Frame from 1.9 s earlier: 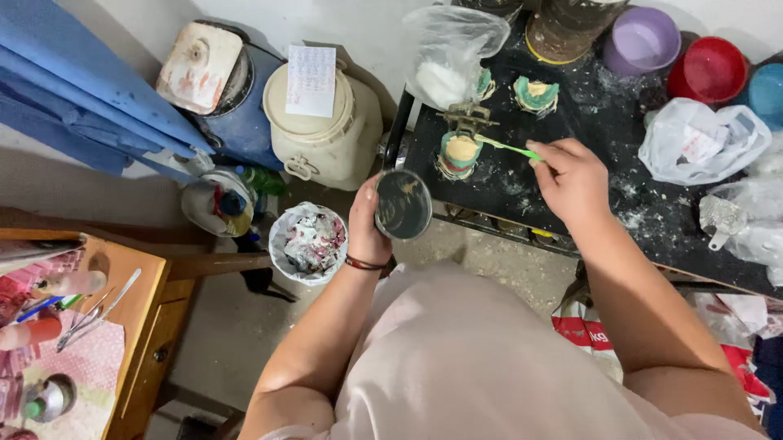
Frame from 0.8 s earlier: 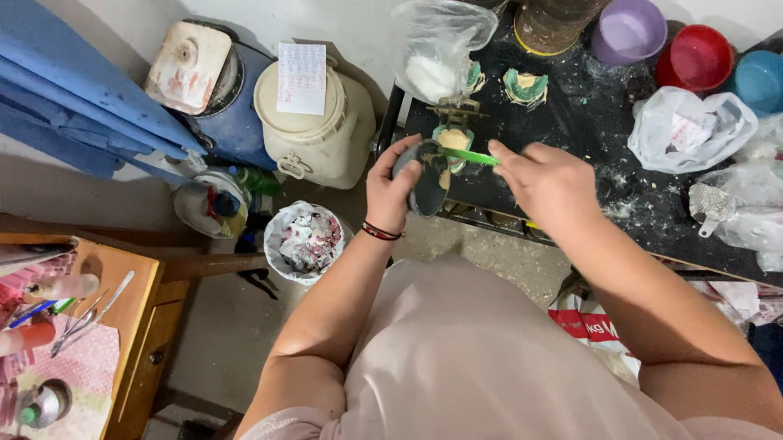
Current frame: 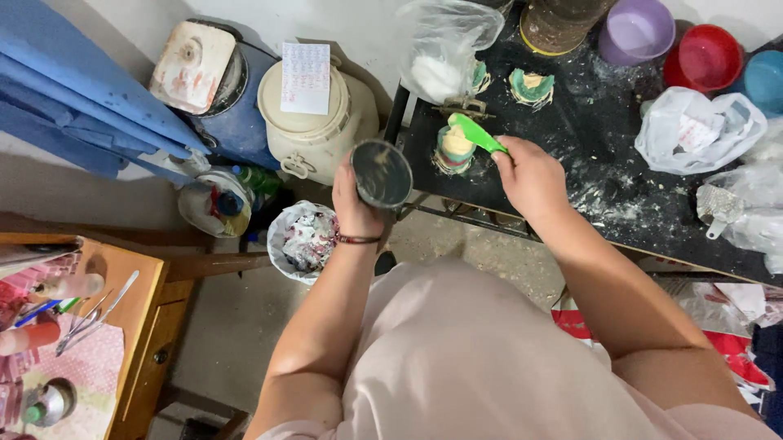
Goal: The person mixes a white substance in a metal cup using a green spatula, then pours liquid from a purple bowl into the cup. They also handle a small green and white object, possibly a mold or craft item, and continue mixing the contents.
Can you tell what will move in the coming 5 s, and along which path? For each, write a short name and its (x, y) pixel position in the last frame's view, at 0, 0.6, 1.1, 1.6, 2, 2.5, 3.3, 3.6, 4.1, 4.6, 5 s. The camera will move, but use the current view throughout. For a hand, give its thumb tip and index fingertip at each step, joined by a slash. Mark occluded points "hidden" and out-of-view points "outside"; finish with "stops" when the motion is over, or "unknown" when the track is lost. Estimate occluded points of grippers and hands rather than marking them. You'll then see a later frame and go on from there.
grey mixing cup: (382, 175) (396, 207) (398, 208) (433, 196) (492, 191) (565, 209) (613, 188) (623, 187) stops
green spatula: (480, 136) (470, 139) (493, 142) (480, 182) (575, 203) (640, 237) (673, 197) (669, 210) stops
purple bowl: (637, 31) (637, 31) (637, 31) (637, 31) (637, 31) (637, 31) (637, 31) (637, 31) (646, 26) (704, 145) (706, 177)
left hand: (355, 164)/(361, 150) (364, 197)/(377, 179) (365, 196)/(379, 177) (399, 178)/(412, 165) (458, 159)/(475, 157) (544, 179)/(546, 176) (576, 195)/(565, 169) (575, 200)/(565, 175) (522, 217)/(520, 202) (533, 235)/(535, 220) (531, 240)/(534, 224)
right hand: (494, 154)/(498, 140) (492, 149)/(490, 139) (517, 158)/(515, 145) (499, 194)/(495, 177) (590, 219)/(589, 207) (634, 255)/(623, 258) (667, 206)/(668, 193) (644, 102)/(657, 74) (626, 61)/(635, 57) (691, 192)/(713, 183) (690, 219)/(713, 207)

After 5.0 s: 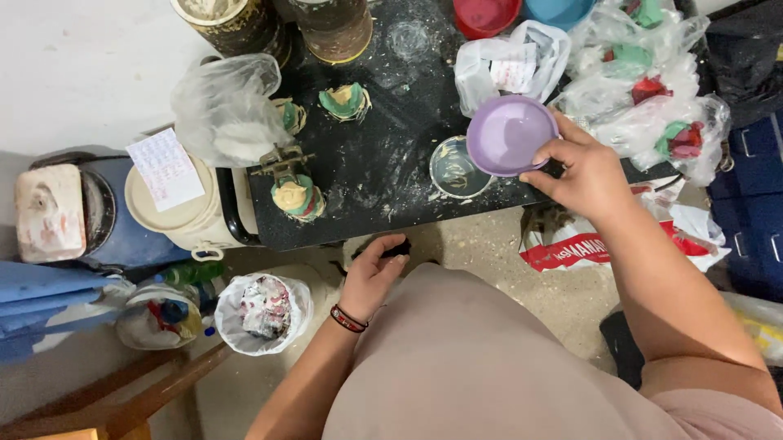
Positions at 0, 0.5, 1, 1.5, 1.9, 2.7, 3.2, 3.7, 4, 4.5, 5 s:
purple bowl: (511, 136) (506, 137) (505, 131) (436, 46) (413, 13) (392, 50) hidden hidden hidden hidden hidden
left hand: (400, 257)/(402, 236) (399, 257)/(400, 236) (398, 253)/(400, 233) (383, 256)/(387, 240) (353, 267)/(356, 250) (315, 274)/(328, 257) (270, 290)/(283, 276) (266, 290)/(279, 277) (270, 293)/(283, 280) (269, 298)/(282, 286) (275, 300)/(288, 286)
right hand: (525, 175)/(535, 157) (522, 174)/(533, 161) (522, 167)/(531, 155) (445, 83)/(455, 81) (417, 49)/(421, 41) (409, 191)/(448, 140) (283, 228)/(315, 181) (278, 225)/(305, 179) (282, 239)/(311, 189) (414, 171)/(454, 139) (377, 210)/(385, 160)

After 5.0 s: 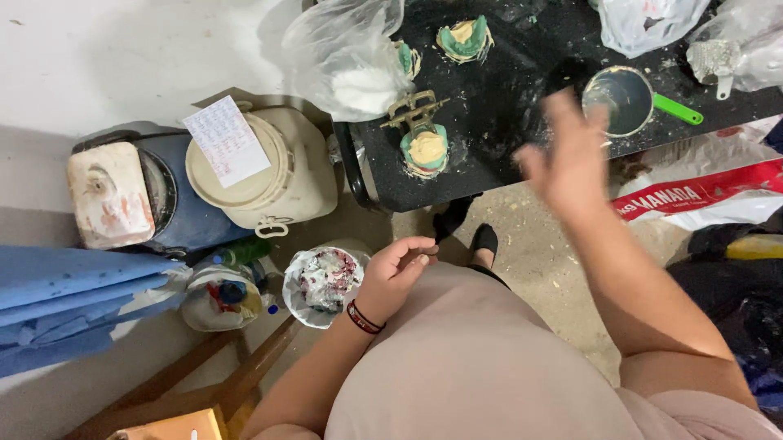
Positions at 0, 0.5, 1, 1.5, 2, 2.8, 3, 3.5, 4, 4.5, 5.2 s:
right hand: (522, 157)/(552, 95) (409, 219)/(395, 165) (421, 217)/(408, 172) (435, 214)/(427, 173) (451, 197)/(462, 145) (603, 126)/(605, 107) (580, 151)/(607, 84) (535, 140)/(559, 94) (403, 212)/(392, 157) (417, 205)/(421, 150) (440, 193)/(466, 130)

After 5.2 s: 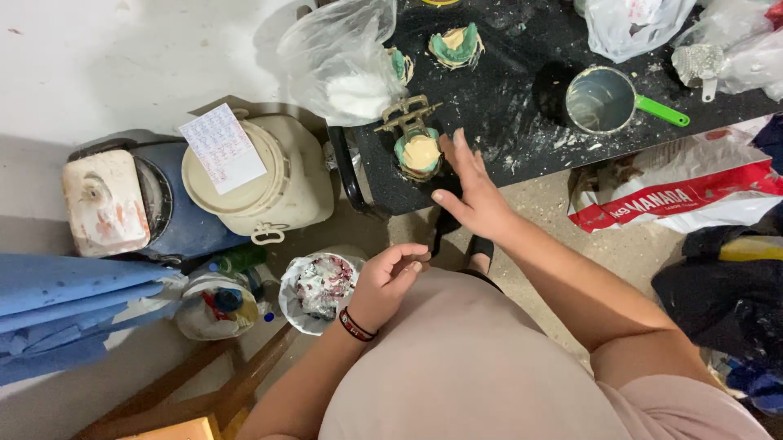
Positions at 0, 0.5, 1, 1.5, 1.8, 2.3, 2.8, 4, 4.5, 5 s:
right hand: (434, 194)/(458, 132) (452, 198)/(479, 140) (589, 124)/(597, 94) (549, 140)/(596, 69) (544, 127)/(588, 74) (403, 219)/(387, 174) (435, 214)/(418, 176) (606, 132)/(617, 96) (413, 216)/(392, 193) (409, 220)/(395, 174)

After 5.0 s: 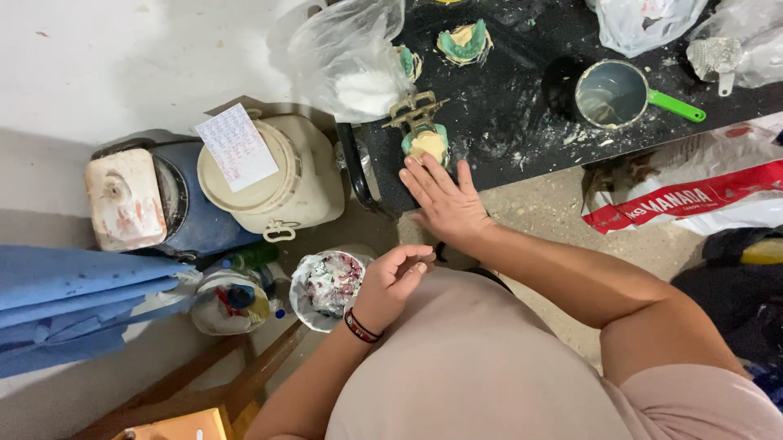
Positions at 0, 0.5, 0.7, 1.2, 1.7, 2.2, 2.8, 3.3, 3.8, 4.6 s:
grey mixing cup: (611, 93) (611, 93) (611, 93) (611, 93) (611, 93) (611, 93) (611, 93) (611, 93) (611, 93) (575, 110)
green spatula: (677, 105) (677, 105) (677, 105) (677, 105) (677, 105) (677, 105) (677, 105) (677, 105) (677, 105) (653, 83)
left hand: (422, 266)/(431, 251) (428, 263)/(437, 251) (427, 264)/(437, 250) (425, 260)/(433, 245) (422, 261)/(430, 247) (465, 251)/(473, 238) (608, 134)/(648, 39) (619, 131)/(647, 42) (626, 125)/(642, 37) (552, 106)/(551, 97)
right hand: (417, 217)/(402, 171) (440, 213)/(428, 172) (438, 210)/(434, 169) (436, 201)/(446, 149) (584, 107)/(650, 52) (600, 129)/(603, 99) (637, 151)/(689, 70) (668, 165)/(723, 81) (653, 148)/(633, 121) (643, 103)/(632, 102)

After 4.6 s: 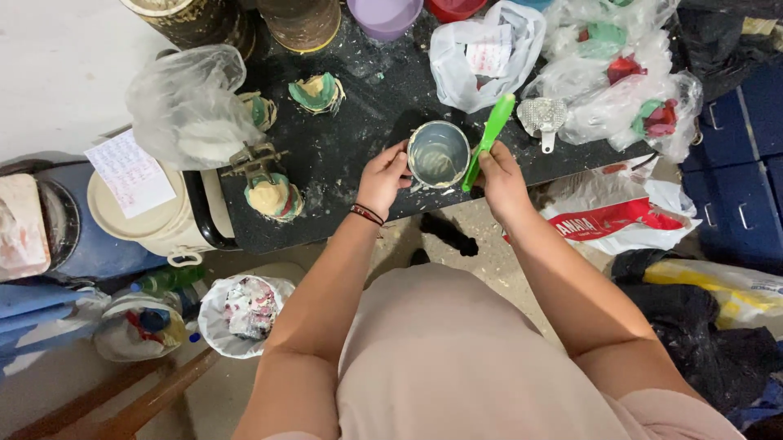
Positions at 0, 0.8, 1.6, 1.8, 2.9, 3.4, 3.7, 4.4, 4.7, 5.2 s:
grey mixing cup: (438, 154) (403, 178) (356, 192) (308, 208) (121, 411) (109, 423) (89, 436) outside (142, 415) (143, 408)
green spatula: (489, 137) (386, 194) (362, 185) (314, 240) (36, 439) outside outside (103, 393) outside outside
left hand: (404, 153)/(407, 143) (356, 156)/(385, 150) (299, 200)/(307, 177) (245, 218)/(256, 209) outside outside outside outside outside outside
right hand: (482, 155)/(475, 153) (413, 197)/(402, 189) (417, 186)/(403, 178) (341, 245)/(356, 237) (19, 410)/(10, 431) outside outside (118, 382)/(112, 373) outside outside

